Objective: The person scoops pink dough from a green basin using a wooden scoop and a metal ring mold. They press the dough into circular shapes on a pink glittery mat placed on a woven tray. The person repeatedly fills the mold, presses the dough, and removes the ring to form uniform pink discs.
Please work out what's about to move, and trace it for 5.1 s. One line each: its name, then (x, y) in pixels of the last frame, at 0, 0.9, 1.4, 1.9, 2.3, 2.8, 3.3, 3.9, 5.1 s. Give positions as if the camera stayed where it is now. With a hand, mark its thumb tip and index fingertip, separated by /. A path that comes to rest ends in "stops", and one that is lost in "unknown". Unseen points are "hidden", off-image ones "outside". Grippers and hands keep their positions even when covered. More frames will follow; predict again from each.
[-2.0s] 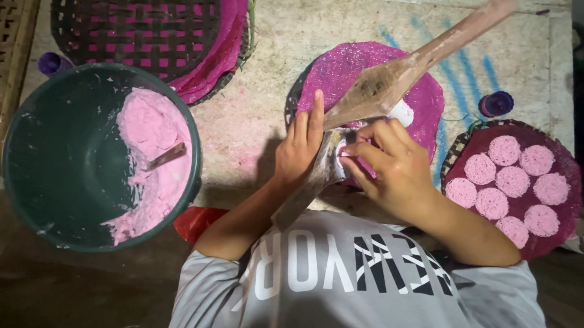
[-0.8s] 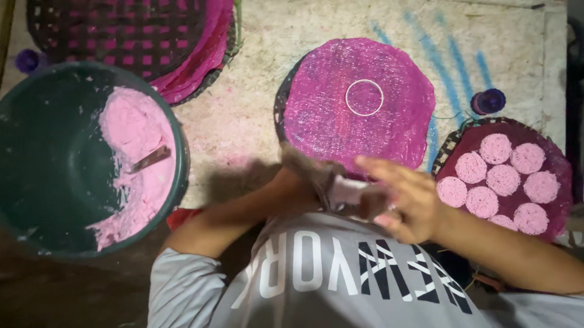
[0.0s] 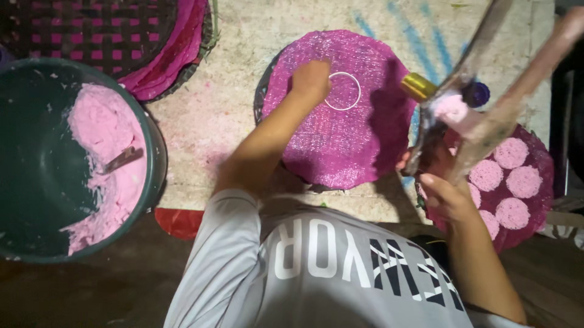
wooden dough press with brass tube: (461, 118) (419, 110) (341, 140) (301, 120) (317, 109) (298, 116) (312, 107) (376, 94) (319, 82)
white ring mold: (342, 91) (297, 133) (287, 135) (287, 135) (287, 135) (287, 135) (287, 135) (299, 136) (299, 103)
left hand: (330, 81)/(326, 68) (306, 139)/(307, 133) (259, 100)/(275, 67) (215, 82)/(225, 81) (239, 73)/(251, 69) (223, 72)/(235, 73) (229, 58)/(245, 57) (301, 156)/(294, 105) (221, 42)/(251, 43)
right hand: (424, 180)/(421, 141) (409, 171)/(399, 134) (390, 144)/(374, 170) (334, 125)/(349, 156) (348, 120)/(365, 144) (329, 128)/(342, 154) (341, 117)/(356, 144) (408, 149)/(371, 135) (354, 80)/(366, 116)

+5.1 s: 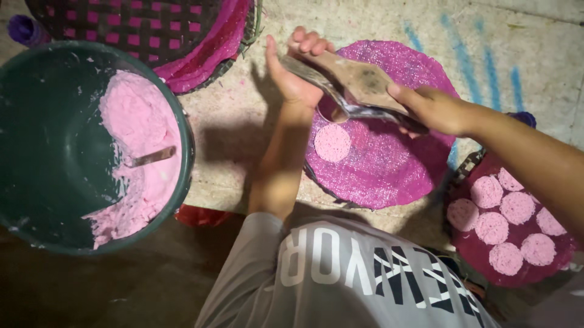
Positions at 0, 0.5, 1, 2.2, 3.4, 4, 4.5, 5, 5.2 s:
wooden dough press with brass tube: (359, 88) (348, 91) (334, 86) (361, 68) (479, 97) (392, 180) (288, 303) (122, 233) (63, 181)
white ring mold: (333, 107) (333, 107) (333, 107) (336, 105) (342, 92) (375, 60) stops
left hand: (265, 37)/(296, 42) (273, 51)/(287, 58) (260, 38)/(274, 48) (320, 91)/(327, 77) (350, 111)/(330, 64) (406, 218)/(439, 174) (271, 277)/(288, 255) (154, 256)/(168, 238) (103, 212)/(100, 194)
right hand: (395, 90)/(400, 127) (379, 88)/(397, 124) (363, 88)/(377, 115) (398, 80)/(396, 103) (493, 132)/(447, 123) (442, 216)/(482, 174) (339, 319)/(338, 278) (166, 155)/(142, 157) (144, 144)/(87, 122)

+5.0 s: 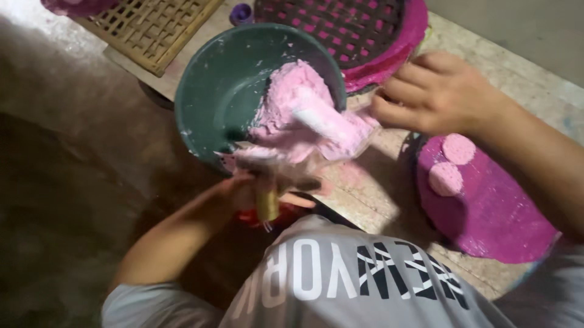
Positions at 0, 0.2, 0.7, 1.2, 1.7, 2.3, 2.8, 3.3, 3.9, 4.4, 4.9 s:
wooden dough press with brass tube: (297, 150) (245, 109) (223, 128) (222, 125) (239, 119) (266, 127) (233, 112) (244, 101) (272, 117) (261, 118) (231, 100)
narrow wooden dough spatula: (306, 124) (306, 124) (289, 105) (292, 127) (320, 118) (321, 128) (298, 113) (304, 111) (342, 120) (331, 119) (266, 104)
left hand: (290, 186)/(301, 181) (254, 144)/(256, 132) (246, 142)/(239, 130) (247, 132)/(232, 116) (244, 128)/(221, 97) (280, 137)/(273, 107) (256, 119)/(237, 90) (254, 105)/(243, 87) (287, 128)/(272, 98) (268, 134)/(263, 107) (243, 104)/(221, 81)
right hand: (383, 103)/(377, 94) (333, 103)/(321, 70) (301, 114)/(294, 104) (317, 146)/(315, 143) (371, 127)/(330, 109) (369, 147)/(347, 123) (362, 136)/(332, 111) (329, 134)/(317, 116) (328, 129)/(314, 122) (318, 139)/(307, 120) (313, 132)/(290, 103)

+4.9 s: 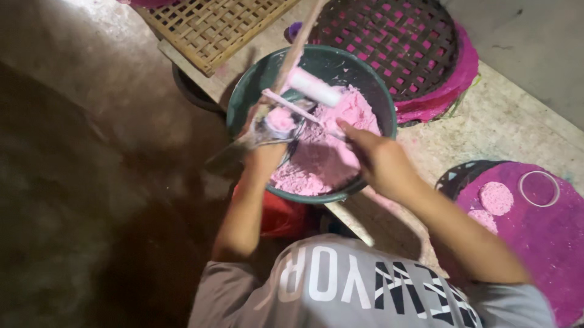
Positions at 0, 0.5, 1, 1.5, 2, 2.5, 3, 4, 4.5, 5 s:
wooden dough press with brass tube: (276, 111) (282, 99) (283, 107) (293, 88) (223, 57) (439, 179) (493, 276) outside outside (566, 255)
white ring mold: (539, 189) (539, 189) (539, 189) (539, 189) (539, 189) (539, 189) (539, 189) (539, 189) (539, 189) (478, 214)
narrow wooden dough spatula: (315, 120) (324, 128) (370, 75) (345, 98) (333, 96) (329, 143) stops
woven tray with glittery pink mat: (520, 237) (520, 237) (520, 237) (520, 237) (520, 237) (520, 237) (520, 237) (486, 225) (515, 230) (517, 226)
left hand: (286, 116)/(270, 92) (294, 105)/(282, 84) (272, 142)/(283, 124) (309, 124)/(308, 113) (259, 91)/(261, 92) (392, 209)/(412, 196) (455, 269)/(469, 255) (435, 175)/(439, 175) (442, 228)/(442, 193) (468, 230)/(469, 215)
right hand: (355, 155)/(339, 123) (347, 151)/(342, 131) (399, 95)/(390, 73) (366, 115)/(365, 97) (354, 123)/(351, 100) (565, 153)/(513, 88) (542, 302)/outside outside/(574, 300) (566, 321)/(542, 278) (566, 314)/(525, 279)

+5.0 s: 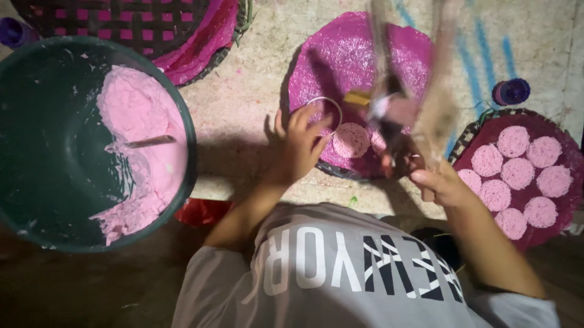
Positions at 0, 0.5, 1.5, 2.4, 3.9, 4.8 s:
wooden dough press with brass tube: (406, 109) (361, 126) (324, 103) (334, 104) (448, 103) (332, 69)
white ring mold: (323, 116) (316, 117) (316, 117) (316, 117) (327, 98) (321, 87)
left hand: (329, 132)/(325, 114) (277, 98)/(295, 60) (246, 60)/(257, 53) (264, 52)/(274, 48) (323, 126)/(322, 74) (244, 22)/(262, 28)
right hand: (418, 174)/(389, 150) (416, 133)/(391, 151) (363, 110)/(370, 152) (368, 109)/(373, 148) (490, 148)/(438, 117) (362, 67)/(377, 105)

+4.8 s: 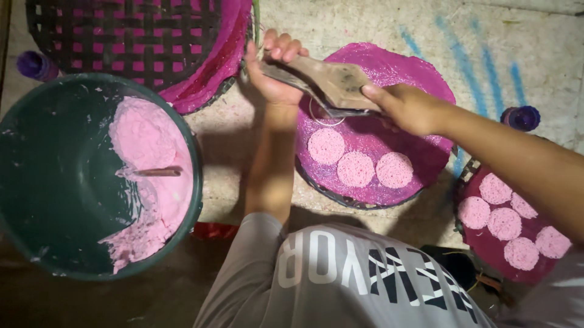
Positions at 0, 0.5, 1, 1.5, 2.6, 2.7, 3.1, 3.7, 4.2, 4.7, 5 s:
wooden dough press with brass tube: (338, 88) (343, 84) (325, 88) (334, 79) (474, 102) (472, 101) (355, 196) (260, 323) (65, 254) (55, 227) (63, 230)
white ring mold: (327, 108) (327, 108) (327, 108) (327, 108) (357, 72) (359, 66) (344, 63) stops
narrow wooden dough spatula: (157, 172) (157, 172) (157, 172) (157, 172) (157, 172) (157, 172) (157, 172) (157, 172) (140, 163) (122, 154) (178, 196)
left hand: (250, 45)/(268, 50) (270, 46)/(280, 53) (255, 41)/(267, 50) (264, 32)/(274, 41) (361, 96)/(341, 42) (368, 93)/(355, 30) (377, 224)/(414, 155) (229, 297)/(248, 272) (116, 278)/(111, 254) (96, 222)/(74, 220) (103, 220)/(81, 220)
right hand: (368, 87)/(384, 123) (369, 86)/(384, 106) (356, 92)/(368, 114) (363, 82)/(374, 102) (493, 141)/(445, 132) (491, 149)/(446, 137) (410, 231)/(443, 182) outside/(319, 296) (109, 182)/(62, 177) (153, 153)/(140, 145) (203, 201)/(181, 191)

